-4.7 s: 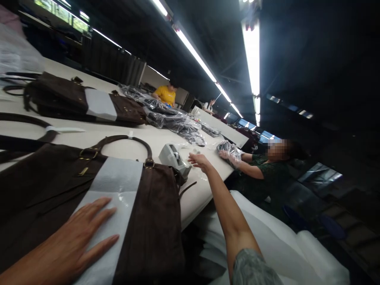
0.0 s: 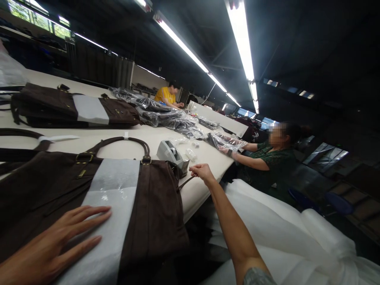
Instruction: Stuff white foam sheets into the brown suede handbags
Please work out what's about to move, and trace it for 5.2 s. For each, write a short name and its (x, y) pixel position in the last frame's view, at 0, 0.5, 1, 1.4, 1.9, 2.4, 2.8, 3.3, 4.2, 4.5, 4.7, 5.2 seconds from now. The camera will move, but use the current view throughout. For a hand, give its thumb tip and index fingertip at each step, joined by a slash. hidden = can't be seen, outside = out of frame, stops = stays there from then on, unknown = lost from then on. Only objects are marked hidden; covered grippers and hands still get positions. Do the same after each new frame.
brown suede handbag: (95, 212) (95, 212) (95, 212) (95, 212) (79, 228) (78, 218) (43, 231) outside outside (54, 246) (46, 253) (48, 244)
white foam sheet: (107, 210) (107, 224) (113, 219) (112, 220) (104, 218) (114, 191) (71, 214) outside (19, 261) stops
piece of clear tape: (189, 169) (129, 180) (113, 199) (115, 191) (117, 192) hidden hidden hidden hidden hidden hidden hidden
left hand: (95, 232)/(108, 213) (101, 237)/(113, 216) (100, 239)/(114, 219) (98, 241)/(113, 218) outside/(107, 237) (92, 240)/(114, 216) unknown
right hand: (190, 167)/(190, 171) (137, 174)/(137, 176) (127, 189)/(132, 184) (127, 191)/(128, 185) (180, 171)/(178, 167) (198, 205)/(183, 198) (178, 182)/(168, 164) (155, 200)/(146, 193) (163, 223)/(162, 205) (134, 218)/(146, 194) (141, 212)/(153, 192) (149, 184)/(157, 180)

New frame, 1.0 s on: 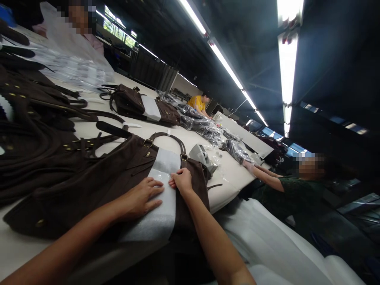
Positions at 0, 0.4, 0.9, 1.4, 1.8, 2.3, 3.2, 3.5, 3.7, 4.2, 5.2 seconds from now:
brown suede handbag: (131, 186) (131, 186) (146, 193) (159, 187) (141, 188) (114, 188) (117, 195) (125, 199) (122, 200) (121, 190) (122, 183)
white foam sheet: (159, 194) (158, 194) (159, 190) (172, 173) (150, 179) (110, 189) (123, 196) stops
left hand: (161, 202)/(166, 193) (160, 202)/(165, 192) (149, 231)/(164, 202) (167, 198)/(175, 189) unknown
right hand: (172, 175)/(175, 172) (172, 176)/(172, 172) (215, 173)/(212, 169) (231, 203)/(216, 194) (232, 178)/(224, 164) (202, 187)/(192, 181) (199, 208)/(198, 194) (179, 197)/(183, 183) (181, 195)/(186, 183) (187, 176)/(189, 175) (170, 159)/(168, 155)

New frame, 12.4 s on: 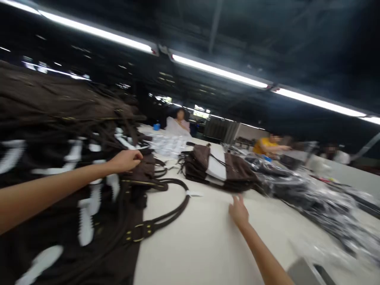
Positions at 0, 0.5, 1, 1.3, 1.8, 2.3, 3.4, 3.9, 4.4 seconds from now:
brown suede handbag: (68, 97) (68, 97) (56, 100) (38, 98) (107, 175) hidden outside outside outside
left hand: (139, 162)/(141, 160) (28, 126)/(52, 113) (63, 120)/(65, 120) (23, 38)/(16, 57) unknown

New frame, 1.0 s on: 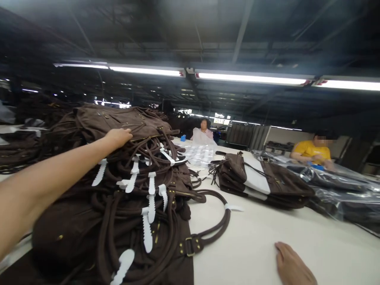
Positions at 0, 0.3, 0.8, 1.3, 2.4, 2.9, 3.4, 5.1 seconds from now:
brown suede handbag: (122, 124) (83, 114) hidden hidden outside outside outside outside
left hand: (130, 139)/(131, 139) (123, 87)/(115, 100) outside unknown
right hand: (280, 254)/(273, 246) (278, 255)/(271, 246) outside unknown

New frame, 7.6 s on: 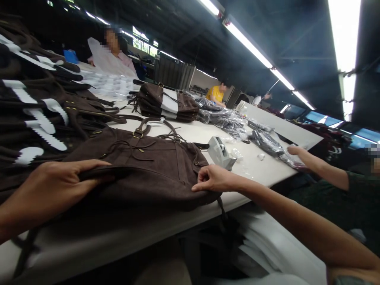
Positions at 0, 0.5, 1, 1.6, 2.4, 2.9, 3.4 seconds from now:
brown suede handbag: (140, 173) (140, 171) (137, 164) (141, 165) (138, 161) (136, 160) (152, 99)
right hand: (191, 190)/(197, 185) (179, 202)/(189, 192) (185, 168)/(193, 162) (184, 173)/(184, 167) (196, 170)/(183, 163) (194, 183)/(188, 172) (214, 117)/(210, 105)

